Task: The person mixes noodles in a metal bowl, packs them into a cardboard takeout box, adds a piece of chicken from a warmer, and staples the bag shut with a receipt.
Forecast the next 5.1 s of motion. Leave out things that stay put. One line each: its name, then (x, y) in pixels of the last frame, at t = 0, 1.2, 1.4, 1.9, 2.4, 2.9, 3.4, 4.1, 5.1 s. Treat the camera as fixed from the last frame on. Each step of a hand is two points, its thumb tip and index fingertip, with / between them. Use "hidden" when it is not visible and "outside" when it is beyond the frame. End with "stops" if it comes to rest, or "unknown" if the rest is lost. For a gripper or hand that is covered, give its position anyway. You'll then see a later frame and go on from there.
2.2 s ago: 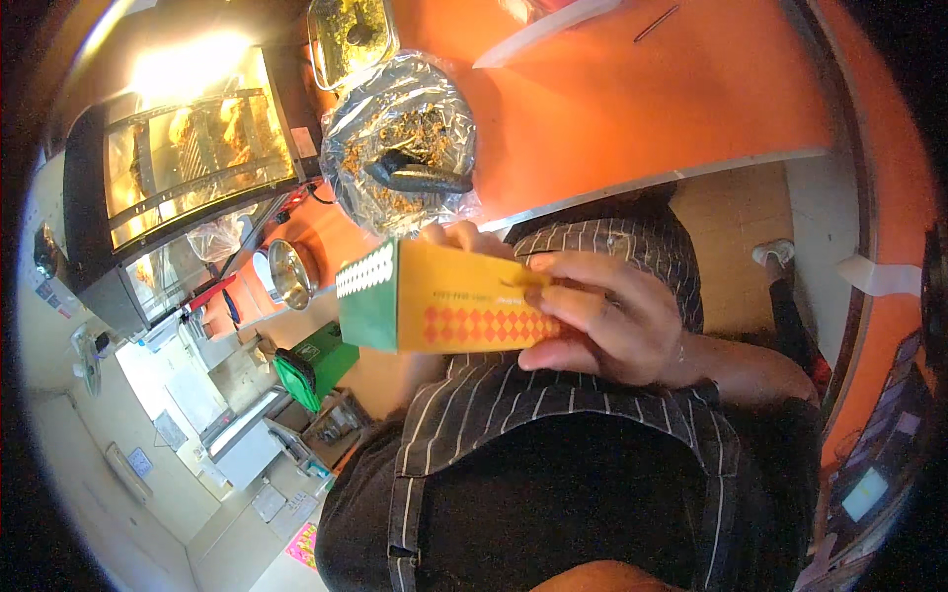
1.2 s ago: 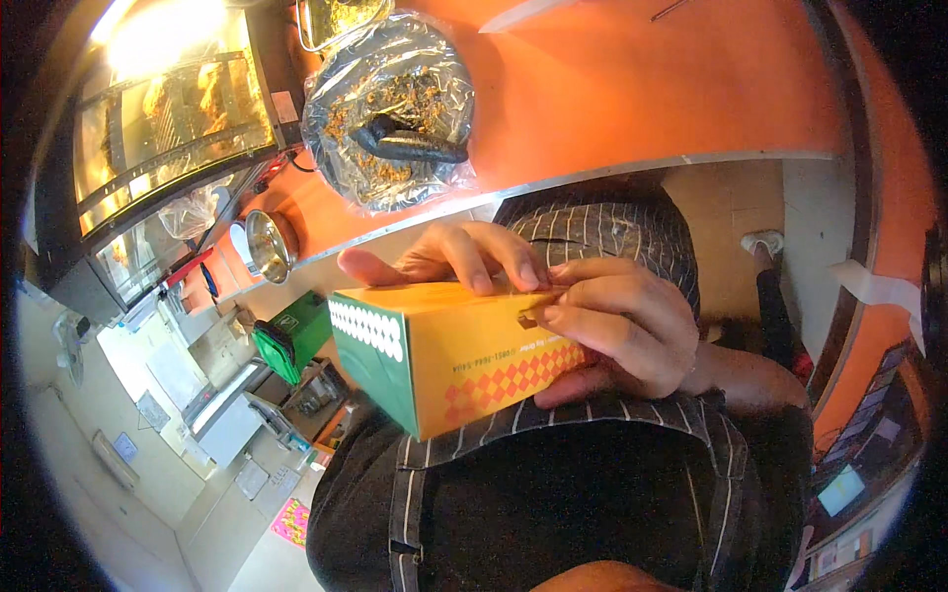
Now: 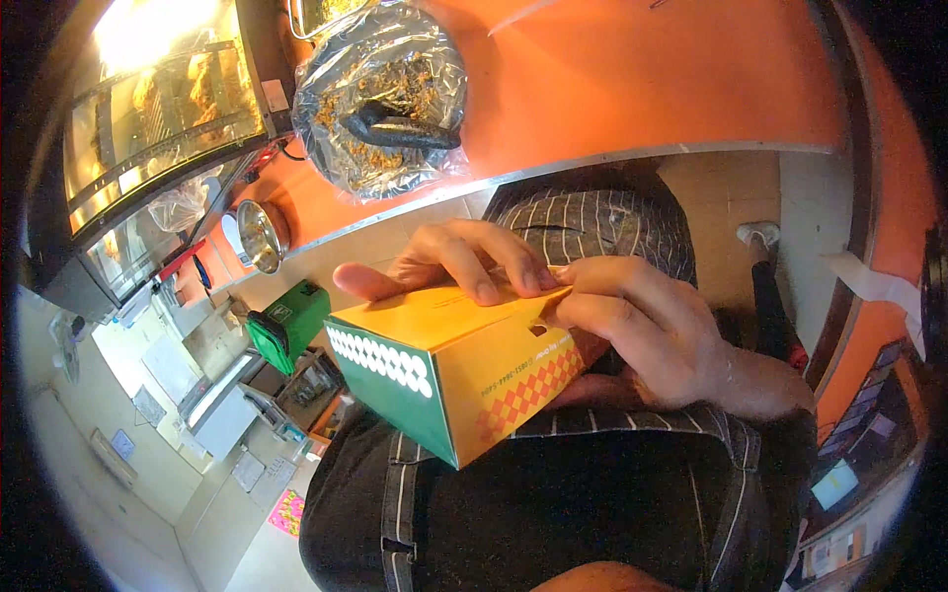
yellow, green and white takeout box: (456, 366) (458, 378) (457, 375) (457, 365) (469, 385) (459, 382) (458, 383) (465, 380) (646, 84)
left hand: (329, 278)/(484, 306) (338, 295)/(485, 323) (337, 295)/(490, 321) (345, 303)/(487, 311) (341, 342)/(495, 350) (336, 343)/(487, 354) (342, 349)/(481, 354) (352, 373)/(487, 351) (639, 80)/(629, 50)
right hand: (565, 400)/(554, 313) (566, 406)/(565, 341) (567, 402)/(566, 343) (561, 377)/(566, 335) (577, 415)/(564, 349) (573, 416)/(559, 355) (580, 389)/(554, 342) (580, 385)/(566, 348) (672, 103)/(673, 96)

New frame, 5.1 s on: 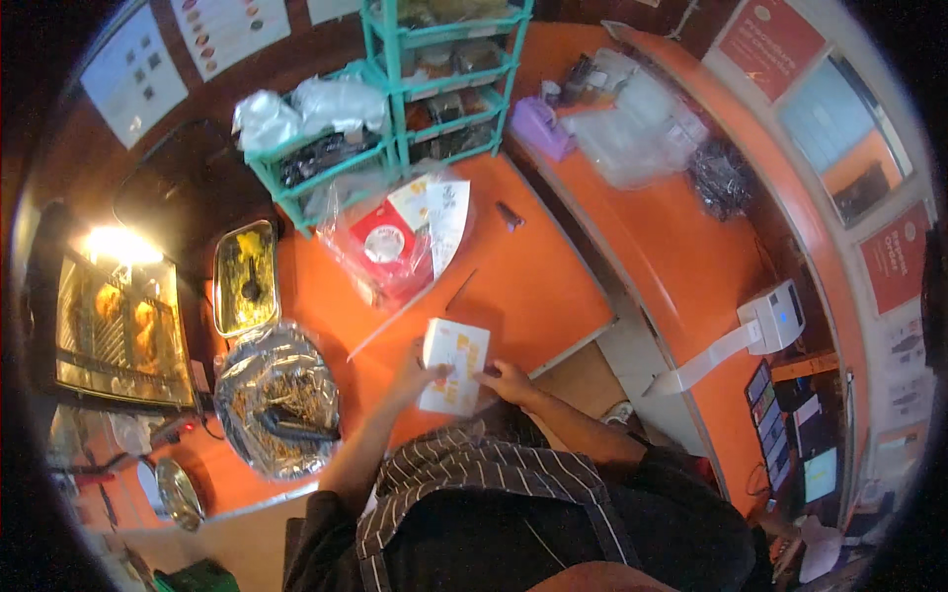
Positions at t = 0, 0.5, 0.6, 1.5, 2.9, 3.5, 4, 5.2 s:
yellow, green and white takeout box: (453, 367) (541, 239) (549, 219) (581, 178) (575, 176) (576, 184) (592, 187) (599, 202)
left hand: (447, 367)/(438, 346) (501, 249)/(503, 250) (522, 227)/(523, 230) (573, 181)/(564, 181) (562, 167)/(566, 174) (564, 183)/(560, 189) (562, 172)/(534, 136) (567, 172)/(581, 160)
right hand: (473, 373)/(476, 366) (559, 254)/(545, 253) (565, 235)/(552, 234) (556, 134)/(557, 140) (581, 200)/(581, 207) (593, 179)/(582, 182) (606, 180)/(603, 182) (618, 200)/(608, 196)

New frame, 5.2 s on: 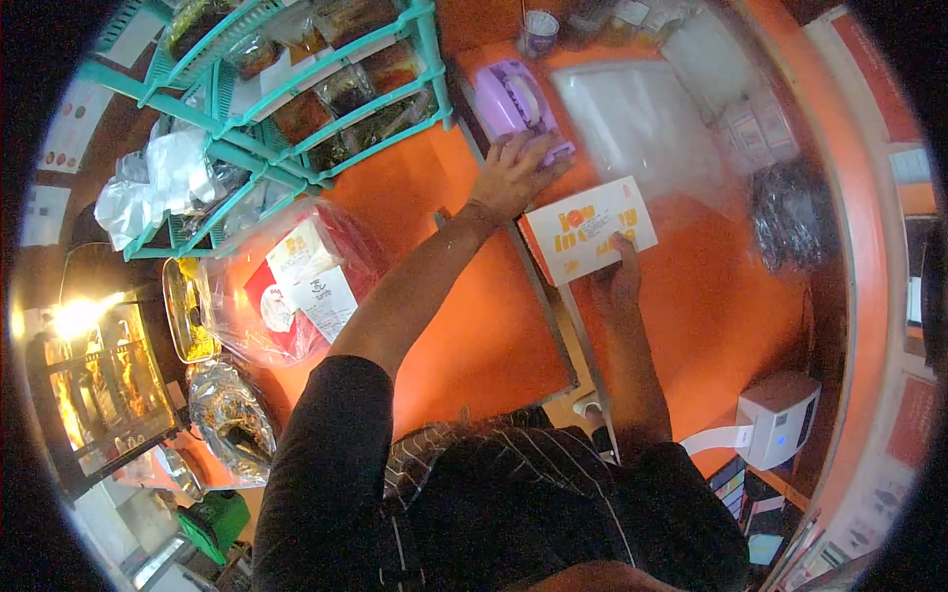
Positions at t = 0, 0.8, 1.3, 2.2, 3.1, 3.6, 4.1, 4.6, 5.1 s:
yellow, green and white takeout box: (588, 229) (592, 237) (597, 232) (593, 234) (463, 411) (363, 439) (315, 424) (339, 393) (264, 296)
clear plastic bag with food boxes: (293, 286) (293, 286) (293, 286) (293, 286) (293, 286) (293, 286) (293, 286) (296, 277) (312, 276)
left hand: (543, 178)/(570, 162) (546, 177)/(547, 184) (567, 168)/(562, 180) (561, 186)/(560, 194) (410, 389)/(428, 384) (328, 442)/(341, 429) (289, 440)/(290, 407) (261, 369)/(252, 351) (221, 323)/(213, 317)
right hand: (617, 236)/(608, 218) (622, 243)/(607, 227) (622, 237)/(614, 220) (621, 242)/(610, 223) (496, 426)/(476, 384) (376, 448)/(366, 412) (324, 416)/(324, 389) (363, 438)/(364, 405) (270, 299)/(282, 267)

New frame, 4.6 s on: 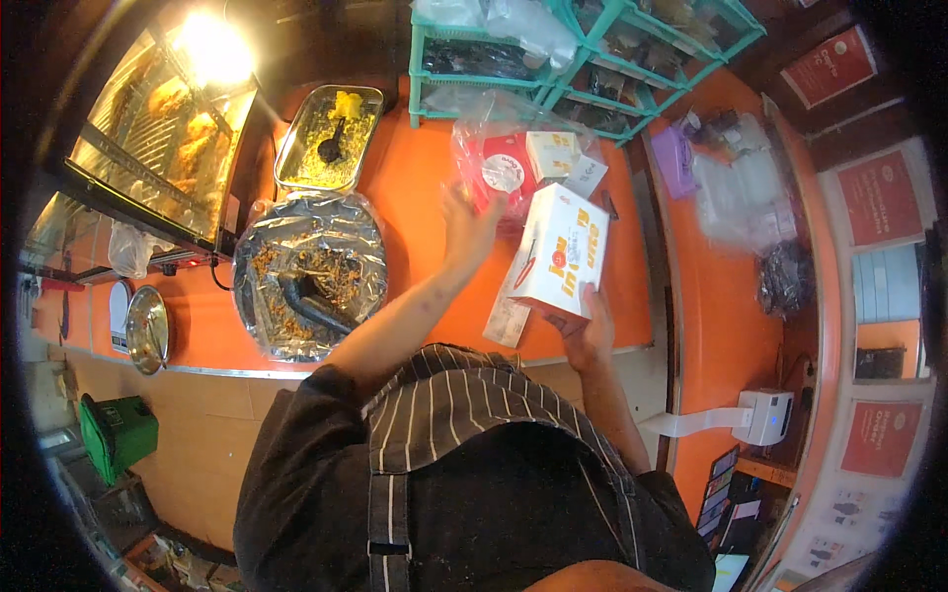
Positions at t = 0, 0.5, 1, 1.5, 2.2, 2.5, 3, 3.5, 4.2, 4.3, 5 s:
yellow, green and white takeout box: (560, 252) (505, 157) (506, 150) (498, 174) (513, 167) (525, 167) (548, 184) (523, 219) (535, 290) (523, 242) (498, 240)
clear plastic bag with food boxes: (518, 166) (516, 177) (525, 175) (516, 172) (521, 173) (524, 170) (538, 189) (520, 269) (522, 280) (520, 281) (516, 272)
long white paper receipt: (512, 296) (512, 296) (512, 296) (554, 266) (583, 248) (619, 204) (663, 203) (605, 263) (606, 278) (593, 292) (569, 299)
left hand: (504, 197)/(482, 184) (448, 148)/(443, 139) (474, 221)/(477, 210) (485, 180)/(456, 154) (476, 147)/(465, 140) (501, 122)/(500, 117) (504, 133)/(497, 126) (600, 243)/(586, 193) (541, 265)/(528, 207) (565, 277)/(563, 230) (580, 247)/(580, 225)
right hand: (591, 284)/(581, 267) (535, 157)/(537, 148) (535, 156)/(542, 148) (548, 166)/(565, 149) (600, 148)/(610, 152) (618, 115)/(618, 109) (654, 132)/(647, 121) (616, 233)/(592, 195) (609, 245)/(607, 220) (598, 250)/(592, 223) (526, 273)/(507, 213)

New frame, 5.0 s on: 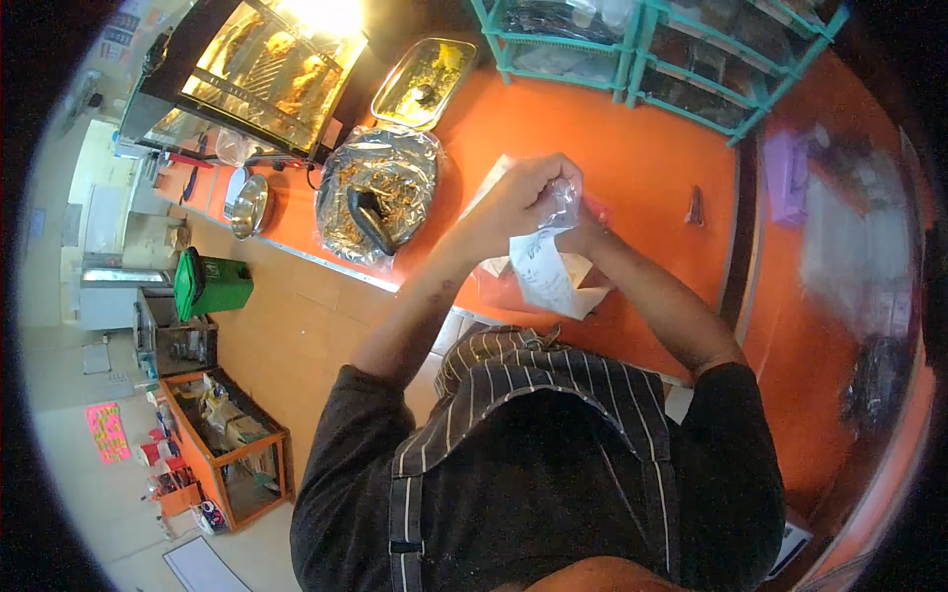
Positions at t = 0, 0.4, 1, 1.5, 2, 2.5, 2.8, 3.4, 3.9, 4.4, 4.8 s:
yellow, green and white takeout box: (490, 192) (488, 217) (563, 204) (575, 221) (572, 211) (571, 221) (571, 223) (563, 221) (615, 155) (447, 129) (539, 80)
clear plastic bag with food boxes: (536, 237) (535, 233) (568, 196) (567, 189) (578, 182) (579, 186) (580, 176) (557, 190) (560, 154) (457, 108) (530, 168)
long white paper receipt: (545, 272) (535, 257) (503, 139) (523, 99) (542, 129) (578, 161) (568, 165) (527, 178) (431, 144) (342, 4) (425, 156)
left hand: (561, 214)/(569, 190) (464, 227)/(461, 210) (462, 113)/(442, 92) (612, 196)/(550, 130) (567, 131)/(586, 122) (604, 180)/(599, 146) (600, 178)/(600, 149) (574, 175)/(565, 161) (487, 219)/(497, 202) (414, 167)/(453, 136) (503, 110)/(535, 114)
right hand: (519, 234)/(520, 170) (533, 185)/(532, 168) (589, 146)/(598, 138) (585, 149)/(581, 126) (584, 173)/(570, 155) (582, 175)/(585, 129) (561, 161)/(570, 118) (553, 171)/(553, 150) (567, 56)/(567, 35) outside (541, 139)/(541, 124)

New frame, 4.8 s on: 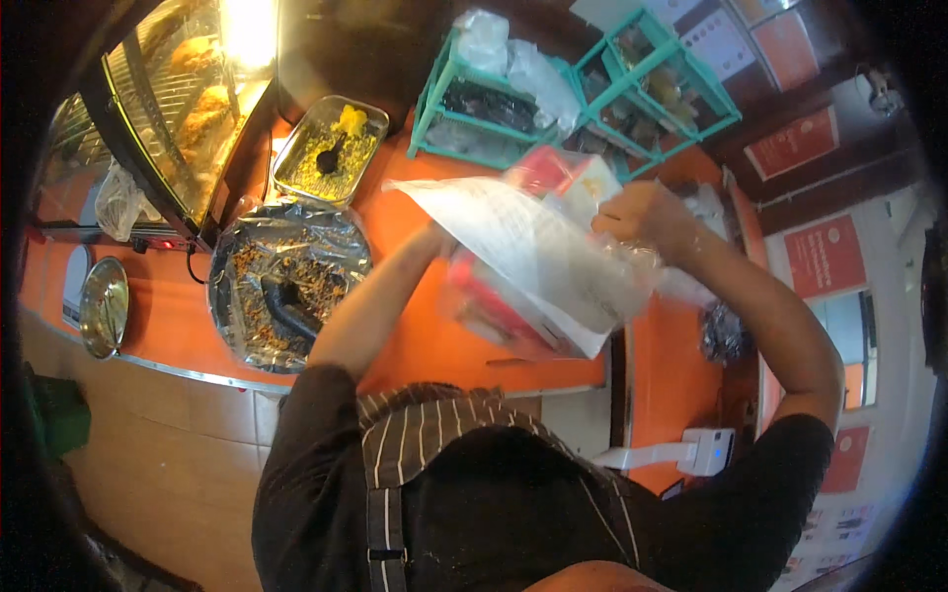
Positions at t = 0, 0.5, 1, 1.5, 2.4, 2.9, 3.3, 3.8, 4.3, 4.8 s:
yellow, green and white takeout box: (584, 192) (475, 293) (469, 262) (489, 250) (456, 261) (490, 244) (509, 242) (515, 261) (521, 282) (547, 306)
clear plastic bag with food boxes: (541, 255) (494, 299) (500, 296) (498, 287) (472, 294) (490, 281) (518, 284) (513, 293) (523, 276) (542, 272)
long white paper receipt: (518, 249) (442, 241) (502, 228) (463, 198) (428, 245) (450, 254) (476, 251) (496, 227) (518, 214) (528, 218)
thin cable tie: hidden hidden hidden hidden (674, 180) (537, 242) (517, 267) (525, 271) (533, 275) (541, 280)
left hand: (483, 196)/(496, 199) (425, 256)/(424, 253) (509, 273)/(510, 259) (486, 288)/(475, 285) (456, 314)/(441, 302) (474, 292)/(454, 274) (459, 271)/(473, 258) (486, 272)/(482, 258) (512, 268)/(502, 259) (529, 263)/(522, 259)
right hand: (607, 243)/(602, 231) (529, 266)/(541, 236) (517, 266)/(511, 256) (644, 208)/(643, 207) (682, 182)/(681, 183) (554, 247)/(553, 247) (520, 271)/(515, 265) (511, 281)/(513, 263) (522, 319)/(532, 287) (541, 300)/(543, 285)

